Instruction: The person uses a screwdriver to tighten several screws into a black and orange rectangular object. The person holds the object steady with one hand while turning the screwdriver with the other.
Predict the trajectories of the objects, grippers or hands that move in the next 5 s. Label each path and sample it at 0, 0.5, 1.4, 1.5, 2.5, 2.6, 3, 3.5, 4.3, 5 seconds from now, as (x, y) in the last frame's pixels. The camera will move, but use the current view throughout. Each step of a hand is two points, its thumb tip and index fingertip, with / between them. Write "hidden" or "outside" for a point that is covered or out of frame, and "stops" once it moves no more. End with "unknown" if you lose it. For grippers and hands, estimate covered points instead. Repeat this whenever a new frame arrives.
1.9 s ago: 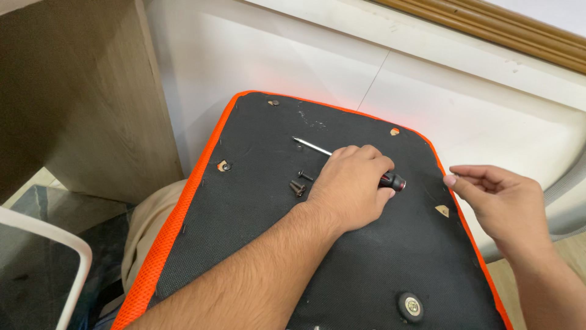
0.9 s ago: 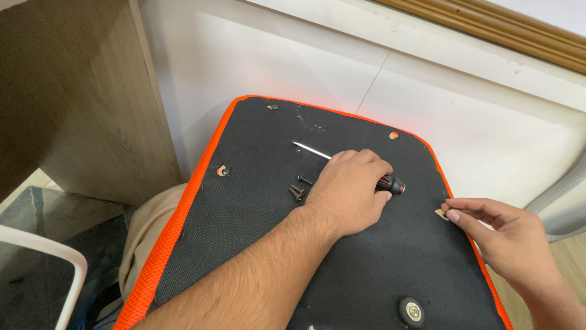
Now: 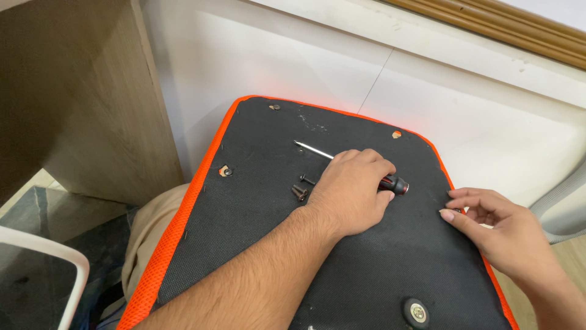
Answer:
black and red screwdriver: (359, 168) (359, 168) (360, 169) (360, 169) (363, 166) (379, 161) (459, 142) (545, 163) (540, 162) (512, 155)
left hand: (389, 193)/(389, 171) (389, 193)/(388, 172) (389, 193)/(388, 173) (389, 193)/(389, 172) (371, 184)/(383, 151) (370, 177)/(379, 144) (401, 186)/(394, 173) (457, 252)/(444, 227) (467, 217)/(456, 210) (471, 220)/(455, 214)
right hand: (444, 213)/(447, 202) (446, 214)/(459, 215) (449, 212)/(454, 209) (450, 212)/(453, 208) (402, 191)/(404, 173) (413, 174)/(413, 160) (522, 116)/(510, 114) outside outside (584, 93)/(546, 106)

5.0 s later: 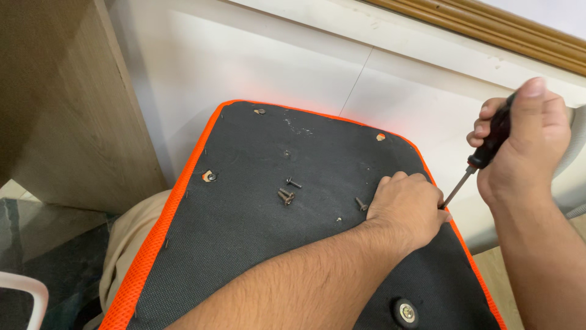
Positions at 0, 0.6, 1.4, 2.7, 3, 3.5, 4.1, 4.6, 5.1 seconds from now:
black and red screwdriver: (485, 152) (493, 147) (503, 151) (500, 158) (501, 158) (500, 157) stops
left hand: (449, 217)/(434, 211) (446, 216)/(433, 210) (447, 216)/(435, 211) (445, 218)/(437, 211) (444, 221)/(435, 212) (446, 225)/(434, 214) (446, 223)/(426, 219) (443, 223)/(432, 214) (443, 220)/(434, 215)
right hand: (548, 91)/(515, 103) (545, 115)/(508, 121) (544, 142)/(507, 137) (544, 151)/(498, 158) (546, 149)/(507, 148) (539, 146)/(509, 145) (529, 149)/(509, 148) (541, 153)/(497, 154) (528, 150)/(505, 149)

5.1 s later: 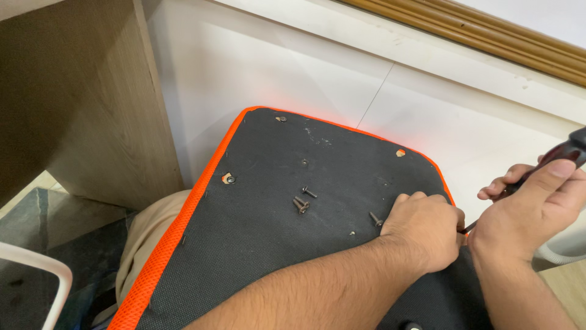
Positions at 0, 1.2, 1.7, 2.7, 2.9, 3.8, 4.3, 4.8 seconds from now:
right hand: (563, 174)/(537, 171) (565, 181)/(528, 175) (543, 172)/(535, 173) (553, 170)/(527, 170) (548, 169)/(525, 174) (567, 174)/(526, 172) (542, 171)/(523, 174) (554, 176)/(533, 165)

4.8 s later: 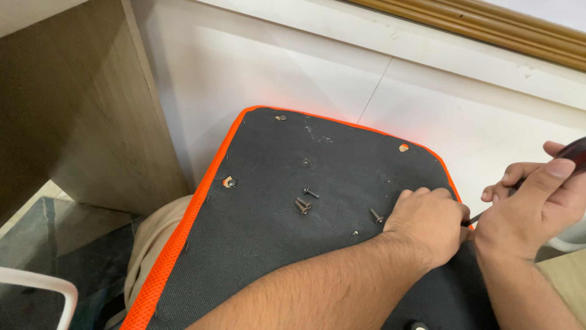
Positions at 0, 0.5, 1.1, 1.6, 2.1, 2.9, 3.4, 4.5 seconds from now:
black and red screwdriver: (529, 180) (539, 171) (541, 169) (543, 176) (554, 177) (552, 175) (552, 174) (538, 175)
left hand: (472, 236)/(462, 225) (458, 227)/(458, 234) (467, 231)/(466, 232) (469, 238)/(467, 232) (472, 236)/(468, 232) (472, 236)/(467, 233) (473, 240)/(471, 234) (468, 242)/(466, 234)
right hand: (563, 167)/(541, 156) (550, 163)/(543, 166) (562, 163)/(543, 161) outside/(536, 165) (569, 164)/(550, 172) (575, 162)/(539, 164) outside/(532, 170) (561, 162)/(544, 164)

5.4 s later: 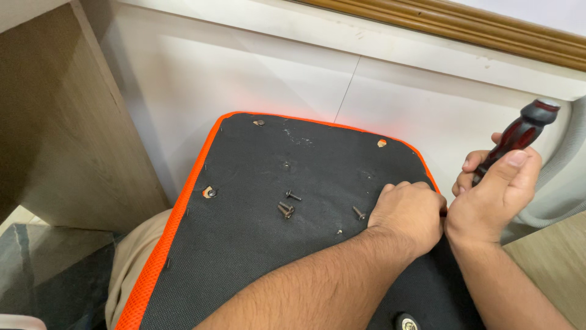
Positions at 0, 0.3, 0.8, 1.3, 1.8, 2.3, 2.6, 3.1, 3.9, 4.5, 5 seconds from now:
left hand: (442, 218)/(436, 219) (444, 228)/(442, 217) (441, 225)/(439, 217) (440, 223)/(433, 217) (441, 226)/(439, 217) (443, 221)/(432, 219) (442, 222)/(441, 218) (440, 223)/(441, 220) (443, 222)/(439, 218) (439, 229)/(439, 221) (440, 226)/(440, 221)
right hand: (523, 147)/(492, 145) (518, 144)/(488, 152) (515, 146)/(488, 153) (520, 149)/(495, 152) (516, 150)/(493, 151) (511, 147)/(490, 148) (501, 147)/(496, 147) (490, 139)/(502, 145) (498, 142)/(496, 149) (512, 144)/(491, 145) (500, 147)/(499, 152)

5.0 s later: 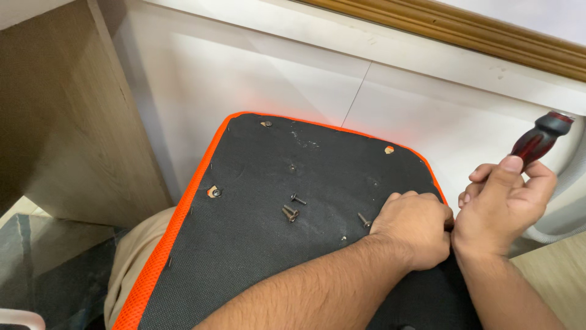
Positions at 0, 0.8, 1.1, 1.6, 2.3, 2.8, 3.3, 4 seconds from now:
right hand: (514, 159)/(512, 163) (534, 159)/(506, 161) (539, 164)/(505, 162) (513, 163)/(496, 166) (513, 158)/(497, 165) (532, 163)/(501, 168) (518, 162)/(516, 161) (508, 151)/(505, 158)

